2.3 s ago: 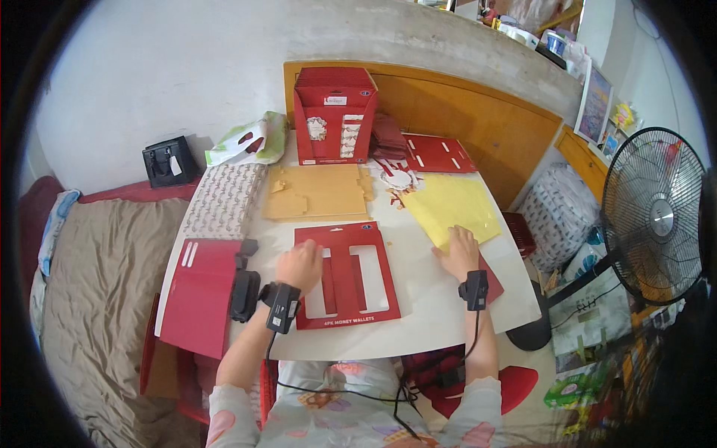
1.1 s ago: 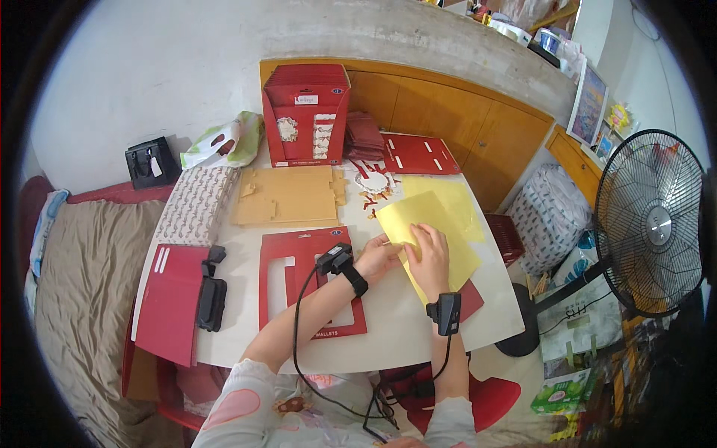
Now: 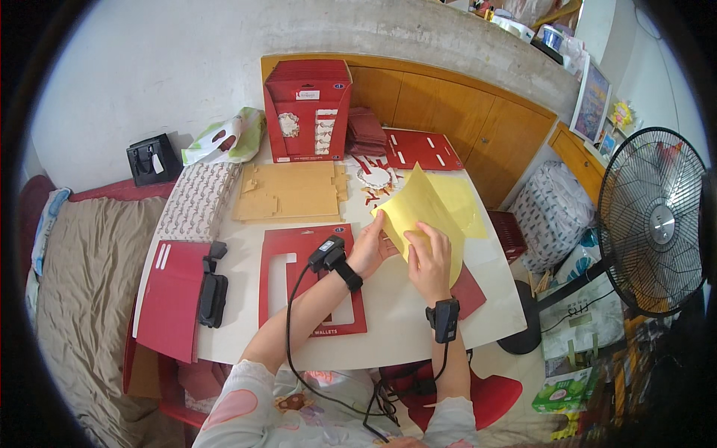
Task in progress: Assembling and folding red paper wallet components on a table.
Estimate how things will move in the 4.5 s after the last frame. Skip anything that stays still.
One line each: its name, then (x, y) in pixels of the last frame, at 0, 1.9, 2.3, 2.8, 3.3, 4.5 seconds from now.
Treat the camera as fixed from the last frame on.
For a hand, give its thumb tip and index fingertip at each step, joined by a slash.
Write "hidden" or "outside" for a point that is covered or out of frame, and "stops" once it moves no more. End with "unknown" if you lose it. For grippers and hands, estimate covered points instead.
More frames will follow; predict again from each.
left hand: (381, 211)/(400, 215) (379, 222)/(393, 222) (398, 235)/(404, 232) (407, 237)/(411, 229) (410, 236)/(411, 230) (418, 233)/(420, 227)
right hand: (414, 248)/(411, 232) (390, 282)/(400, 241) (412, 255)/(416, 240) (420, 249)/(422, 240) (425, 247)/(426, 246) (432, 245)/(431, 241)

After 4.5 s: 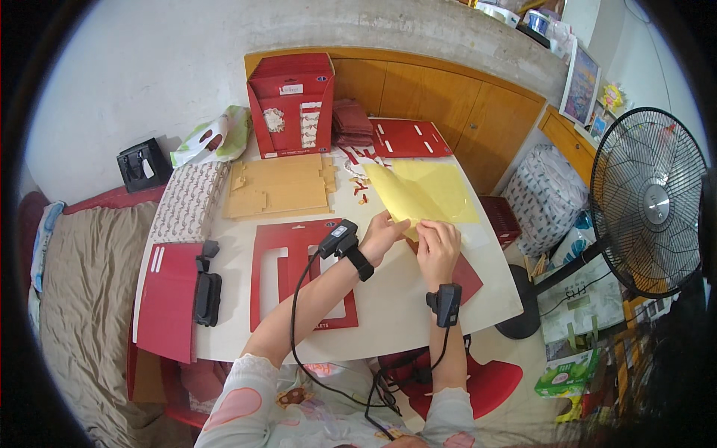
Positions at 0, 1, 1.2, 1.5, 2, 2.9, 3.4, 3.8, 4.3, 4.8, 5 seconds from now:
yellow sticker sheet: (406, 202) (421, 215) stops
red windowed money wallet box: (303, 276) (303, 276) (303, 276) (303, 272) (303, 253) (317, 226) stops
left hand: (408, 221)/(410, 214) (379, 239)/(375, 227) (318, 290)/(318, 280) (292, 331)/(295, 317) (297, 303)/(304, 289) (294, 263)/(298, 249) (297, 263)/(300, 248) (298, 267)/(303, 258) (292, 276)/(312, 256) (294, 273)/(317, 250) (296, 275)/(318, 249)
right hand: (422, 231)/(422, 228) (429, 228)/(435, 224) (401, 237)/(411, 218) (335, 319)/(321, 284) (337, 296)/(331, 258) (314, 274)/(316, 269) (321, 257)/(324, 254) (324, 255)/(328, 252) (328, 252)/(332, 252) (324, 259)/(329, 252) (324, 261)/(335, 251)

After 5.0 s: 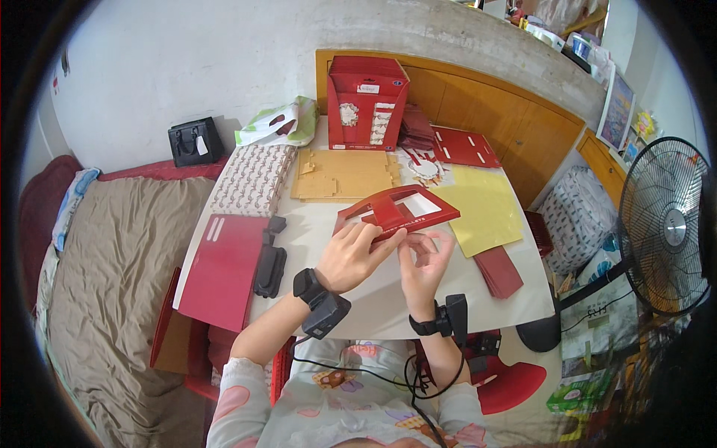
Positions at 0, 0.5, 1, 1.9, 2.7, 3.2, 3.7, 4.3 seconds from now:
red windowed money wallet box: (395, 211) (395, 211) (396, 207) (397, 230) (371, 263) (370, 261) (368, 264) (365, 265)
left hand: (376, 252)/(404, 229) (371, 246)/(397, 221) (369, 253)/(387, 227) (375, 265)/(382, 258) (359, 313)/(358, 301) (366, 257)/(360, 241) (368, 264)/(365, 250) (373, 275)/(384, 250)
right hand: (402, 242)/(413, 234) (399, 241)/(423, 232) (397, 240)/(422, 231) (397, 263)/(398, 261) (412, 299)/(416, 297) (376, 260)/(385, 253) (378, 257)/(383, 253) (402, 254)/(408, 254)

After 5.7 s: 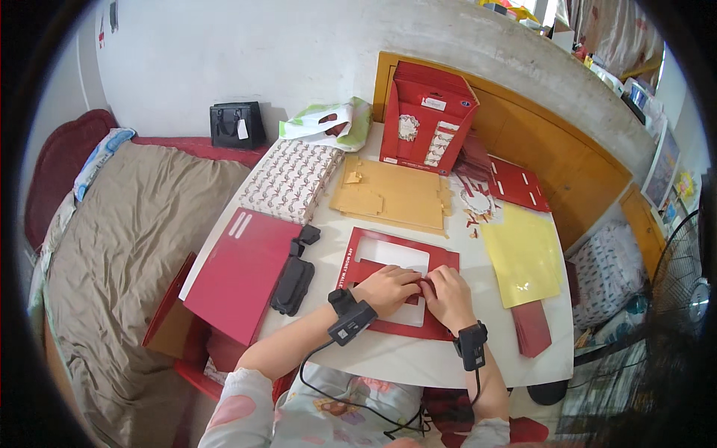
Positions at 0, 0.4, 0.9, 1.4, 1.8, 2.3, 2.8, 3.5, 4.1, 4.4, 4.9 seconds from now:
left hand: (409, 296)/(418, 287) (375, 247)/(379, 231) (297, 216)/(277, 215) (299, 236)/(260, 223) (296, 232)/(271, 231) (294, 235)/(288, 221) (294, 233)/(290, 227) (281, 225)/(277, 227) (291, 231)/(291, 219) (293, 233)/(293, 223) (288, 217)/(283, 213)

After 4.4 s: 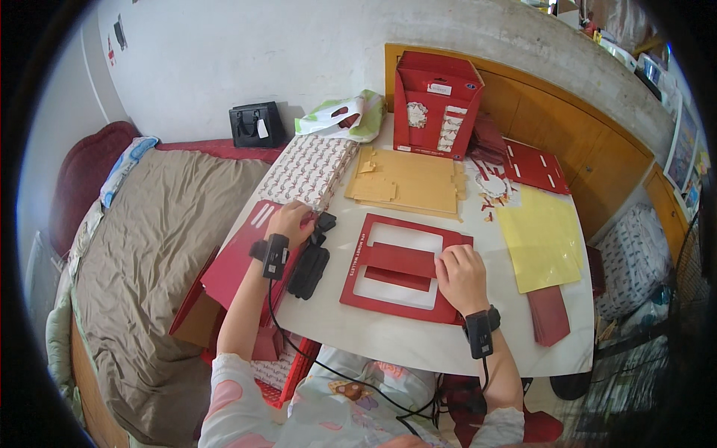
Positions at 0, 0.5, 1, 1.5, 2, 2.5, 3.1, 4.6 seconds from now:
red card sheet with white back: (254, 259) (255, 255) (246, 247) (254, 250) (396, 211) (430, 271) (431, 309) (421, 349)
left hand: (310, 223)/(310, 213) (305, 208)/(300, 204) (306, 198)/(299, 196) (347, 228)/(341, 224) (435, 291)/(420, 204) (400, 258)/(406, 242) (397, 292)/(404, 275) (378, 289)/(404, 294)
right hand: (441, 260)/(444, 260) (442, 260)/(446, 259) (417, 268)/(423, 250) (308, 289)/(316, 265) (419, 256)/(432, 228) (492, 273)/(511, 242) (474, 314)/(490, 292) (478, 311)/(465, 309)

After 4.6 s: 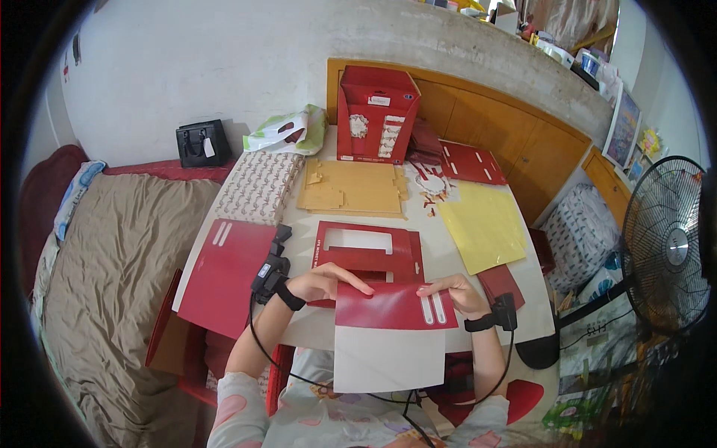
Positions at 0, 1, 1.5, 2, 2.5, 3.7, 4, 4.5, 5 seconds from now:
red card sheet with white back: (392, 330) (389, 351) (403, 339) (405, 321) (389, 290) (391, 290) (390, 323) (386, 341) (385, 330)
left hand: (343, 285)/(366, 288) (391, 306)/(374, 323) (376, 310)/(361, 330) (358, 298)/(352, 318) (364, 276)/(370, 266) (357, 298)/(367, 280) (348, 289)/(367, 281) (373, 312)/(377, 324) (385, 309)/(382, 325)
right hand: (435, 294)/(422, 294) (404, 293)/(399, 298) (420, 282)/(416, 287) (434, 269)/(427, 277) (426, 269)/(420, 266) (423, 294)/(418, 275) (433, 303)/(418, 296) (436, 307)/(409, 313) (413, 284)/(411, 292)

